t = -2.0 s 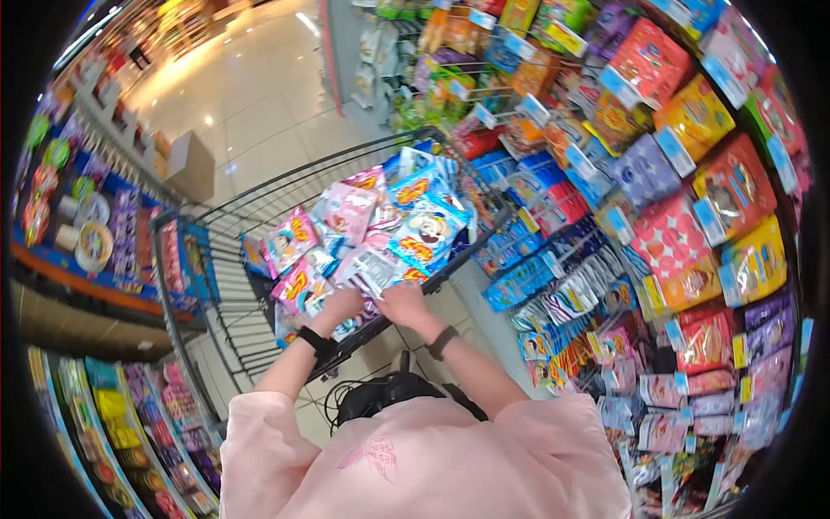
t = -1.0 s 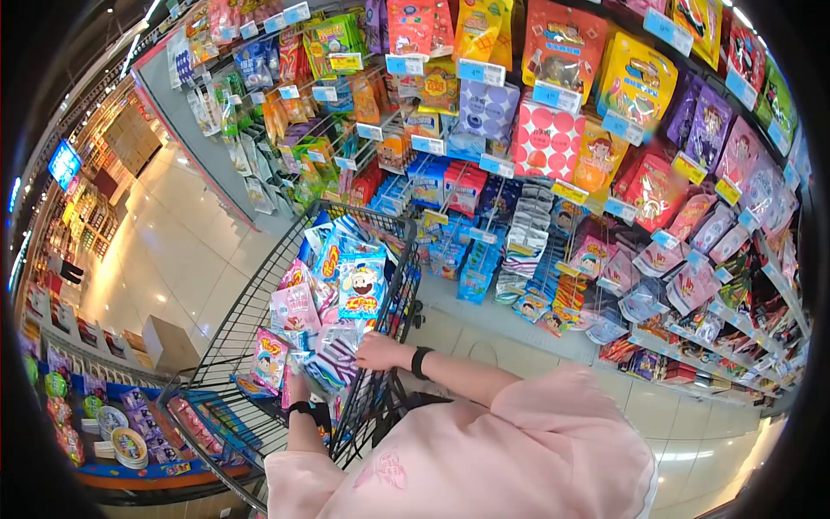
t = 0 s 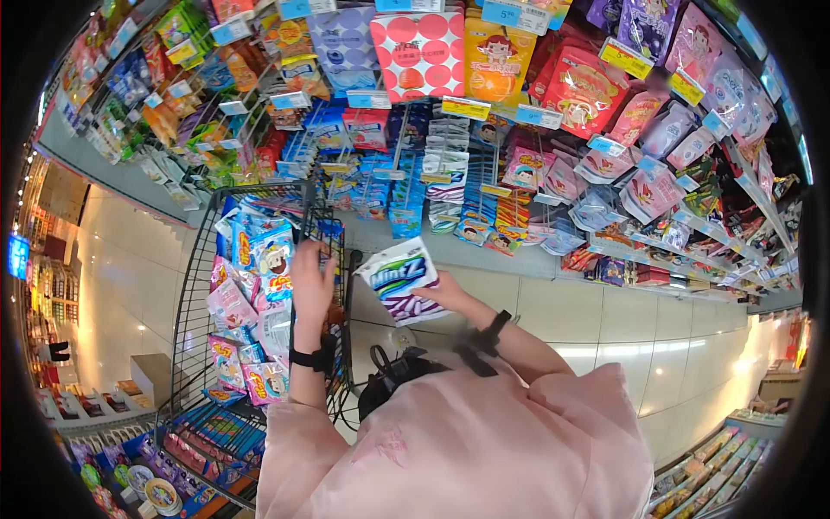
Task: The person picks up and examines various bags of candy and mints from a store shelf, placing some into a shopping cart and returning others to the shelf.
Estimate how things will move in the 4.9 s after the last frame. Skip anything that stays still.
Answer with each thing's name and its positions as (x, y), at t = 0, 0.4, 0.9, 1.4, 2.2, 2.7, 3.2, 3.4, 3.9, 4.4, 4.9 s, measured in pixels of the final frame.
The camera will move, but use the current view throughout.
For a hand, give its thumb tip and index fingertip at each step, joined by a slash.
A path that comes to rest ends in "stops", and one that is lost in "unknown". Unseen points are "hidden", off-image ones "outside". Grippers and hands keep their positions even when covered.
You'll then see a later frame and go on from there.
purple and white MintZ bag: (403, 280) (441, 243) (422, 205) (421, 205) (421, 201) (422, 199) (432, 193) (439, 191) stops
left hand: (331, 265)/(317, 250) (305, 274)/(295, 281) (299, 275)/(289, 275) (297, 275)/(289, 275) (296, 275)/(289, 275) (296, 276)/(289, 277) (297, 275)/(291, 277) (301, 276)/(292, 280) (317, 286)/(291, 284) (284, 265)/(279, 276) (275, 261)/(266, 260)
right hand: (413, 295)/(411, 284) (454, 255)/(456, 253) (454, 209)/(455, 207) (452, 205)/(454, 203) (456, 183)/(453, 187) (451, 168)/(454, 174) (461, 193)/(468, 198) (454, 242)/(453, 243) (421, 345)/(424, 343) (501, 313)/(503, 312) (499, 335)/(502, 337)

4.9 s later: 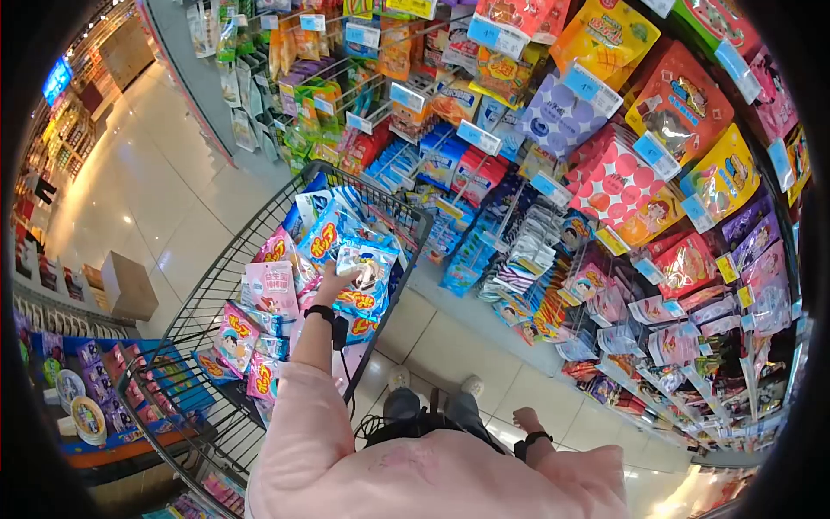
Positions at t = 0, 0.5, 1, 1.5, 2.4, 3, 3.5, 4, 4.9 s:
blue Pop candy bag: (327, 239) (334, 227) (345, 224) (349, 225) (350, 234) (408, 311) (298, 313) (240, 317) (445, 290)
blue Pop candy bag: hidden hidden hidden hidden (390, 282) (422, 359) (345, 353) (299, 352) (445, 355)
blue Pop candy bag: hidden hidden hidden hidden (419, 262) (460, 337) (364, 323) (295, 312) hidden
white and pink candy bag: hidden hidden hidden hidden (381, 178) (462, 276) (373, 267) (335, 294) hidden
left hand: (359, 273)/(342, 264) (324, 241)/(317, 232) (332, 234)/(336, 242) (336, 236)/(336, 241) (336, 255)/(336, 245) (402, 331)/(415, 316) (298, 333)/(311, 318) (246, 337)/(249, 329) (407, 331)/(410, 327)
right hand: (512, 415)/(512, 417) (504, 395)/(504, 396) (503, 395)/(502, 399) (502, 399)/(501, 402) (465, 336)/(477, 310) (467, 394)/(482, 350) (381, 330)/(383, 305) (360, 314)/(353, 303) (485, 322)/(482, 311)

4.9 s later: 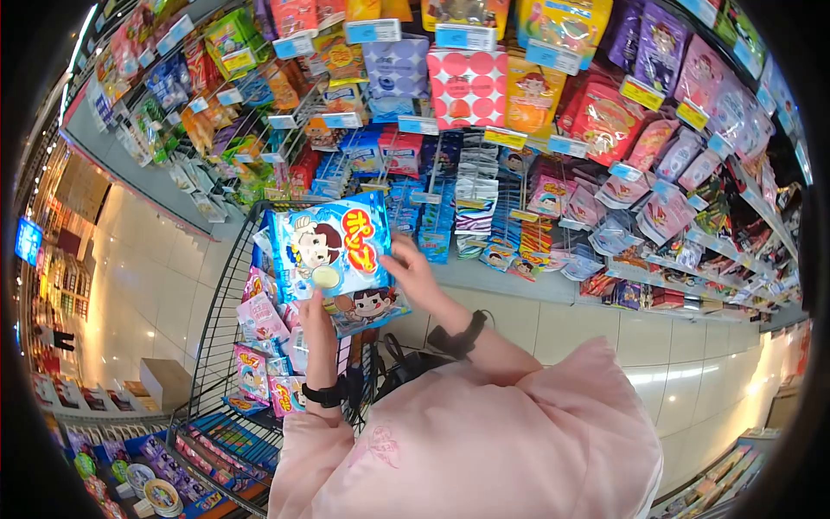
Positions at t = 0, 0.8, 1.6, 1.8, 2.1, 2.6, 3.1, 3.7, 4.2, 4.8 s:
blue Pop candy bag: (331, 247) (486, 287) (479, 268) (483, 265) (488, 267) (474, 267) (461, 274) (480, 265) (471, 283) (513, 284)
blue Pop candy bag: (367, 304) (439, 250) (481, 220) (474, 213) (478, 209) (504, 238) (492, 244) (482, 210) (492, 229) (538, 247)
blue Pop candy bag: hidden (460, 215) (504, 214) (499, 208) (497, 199) (510, 213) (501, 231) (472, 200) (473, 208) (532, 222)
left hand: (320, 292)/(327, 290) (427, 265)/(429, 246) (453, 255)/(454, 252) (453, 249)/(455, 244) (456, 246)/(461, 241) (448, 248)/(444, 239) (432, 255)/(428, 251) (461, 293)/(445, 250) (466, 293)/(456, 265) (506, 284)/(503, 267)
right hand: (383, 260)/(380, 252) (499, 251)/(485, 245) (522, 239)/(523, 226) (521, 247)/(521, 221) (515, 252)/(506, 231) (507, 258)/(498, 258) (484, 277)/(478, 266) (506, 253)/(492, 253) (496, 276)/(491, 260) (543, 259)/(562, 235)

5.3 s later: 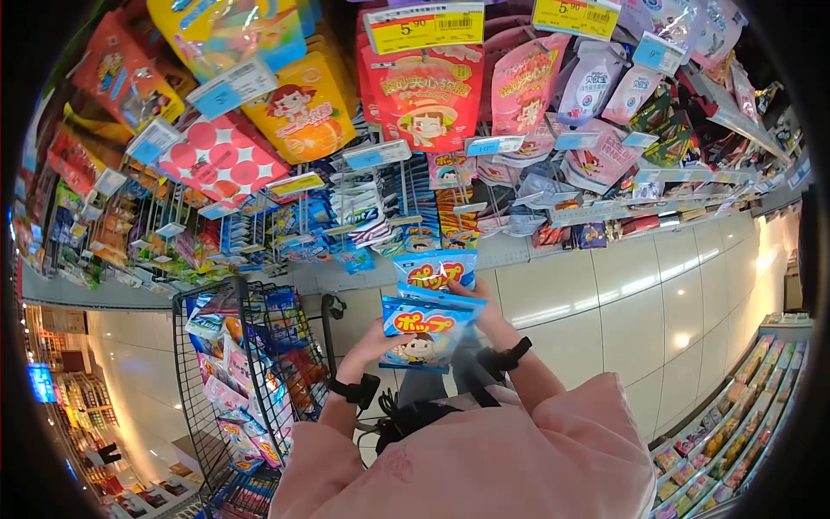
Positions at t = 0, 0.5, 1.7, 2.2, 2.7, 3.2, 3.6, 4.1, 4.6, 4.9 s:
blue Pop candy bag: (420, 335) (399, 328) (401, 269) (401, 261) (396, 264) (401, 267) (402, 253) (402, 248) (394, 244) (393, 251)
blue Pop candy bag: (447, 305) (421, 300) (404, 253) (404, 245) (393, 243) (398, 252) (394, 247) (396, 238) (400, 216) (393, 209)
blue Pop candy bag: (437, 275) (410, 277) (407, 236) (405, 227) (403, 183) (399, 193) (399, 193) (399, 193) hidden hidden
left hand: (414, 339)/(412, 321) (398, 336)/(399, 322) (399, 264)/(396, 253) (398, 255)/(395, 245) (393, 262)/(390, 254) (401, 263)/(397, 253) (402, 248)/(396, 238) (401, 242)/(396, 232) (395, 241)/(393, 234) (391, 247)/(390, 240)
right hand: (452, 282)/(448, 276) (436, 278)/(431, 277) (425, 216)/(423, 213) (423, 208)/(422, 205) (418, 178)/(428, 165) (421, 230)/(420, 228) (424, 214)/(422, 212) (425, 208)/(422, 205) (418, 176)/(420, 177) (422, 195)/(424, 187)

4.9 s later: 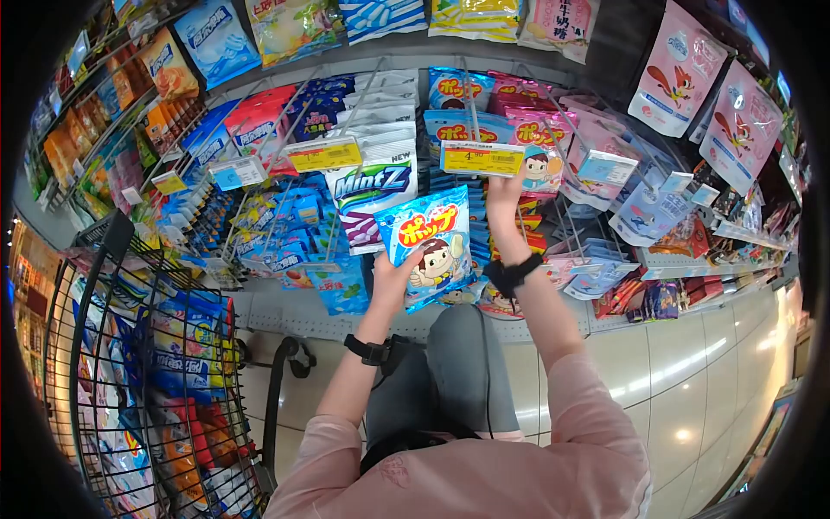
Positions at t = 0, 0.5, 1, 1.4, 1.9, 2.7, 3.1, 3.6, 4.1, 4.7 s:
blue Pop candy bag: (429, 249) (463, 226) (465, 221) (465, 189) (460, 149) (453, 108) (459, 116) stops
pink Pop candy bag: hidden hidden hidden hidden hidden (65, 286) (65, 286) (48, 254) (34, 221) (188, 184)
yellow MintZ bag: hidden hidden hidden hidden hidden (96, 317) (88, 306) (79, 292) (70, 277) (207, 341)
left hand: (420, 252)/(418, 241) (428, 248)/(427, 234) (426, 235)/(430, 229) (431, 249)/(421, 230) (288, 348)/(291, 342) (122, 492)/(111, 480) (69, 317)/(57, 309) (94, 261)/(98, 261) (29, 263)/(32, 247) (122, 279)/(127, 252)
right hand: (497, 163)/(500, 154) (505, 194)/(502, 194) (509, 183)/(504, 182) (499, 150)/(501, 146) (471, 162)/(491, 137) (448, 165)/(445, 156) (416, 233)/(420, 218) (375, 283)/(368, 271) (390, 293)/(380, 284) (381, 303)/(375, 277)

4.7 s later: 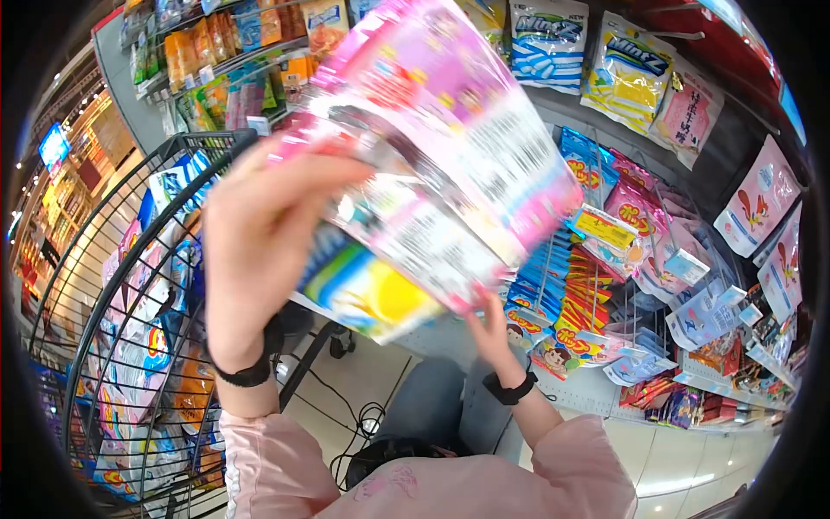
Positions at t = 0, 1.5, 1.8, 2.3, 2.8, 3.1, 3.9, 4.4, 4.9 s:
pink Pop candy bag: (434, 149) (567, 330) (504, 334) (504, 339) (591, 326) (623, 309) (627, 309) (627, 302) (620, 284)
yellow MintZ bag: (366, 285) (494, 327) (471, 377) (460, 374) (491, 348) stops
left hand: (321, 191)/(352, 172) (488, 335)/(488, 323) (473, 324)/(483, 321) (492, 340)/(491, 332) (486, 343)/(486, 338) (488, 346)/(487, 339) unknown
right hand: (468, 317)/(473, 293) (559, 361)/(572, 349) (532, 375)/(523, 354) (543, 373)/(549, 349) (596, 351)/(597, 342) (627, 340)/(628, 330) (630, 333)/(628, 326) (631, 323)/(631, 316) (633, 295)/(632, 289)

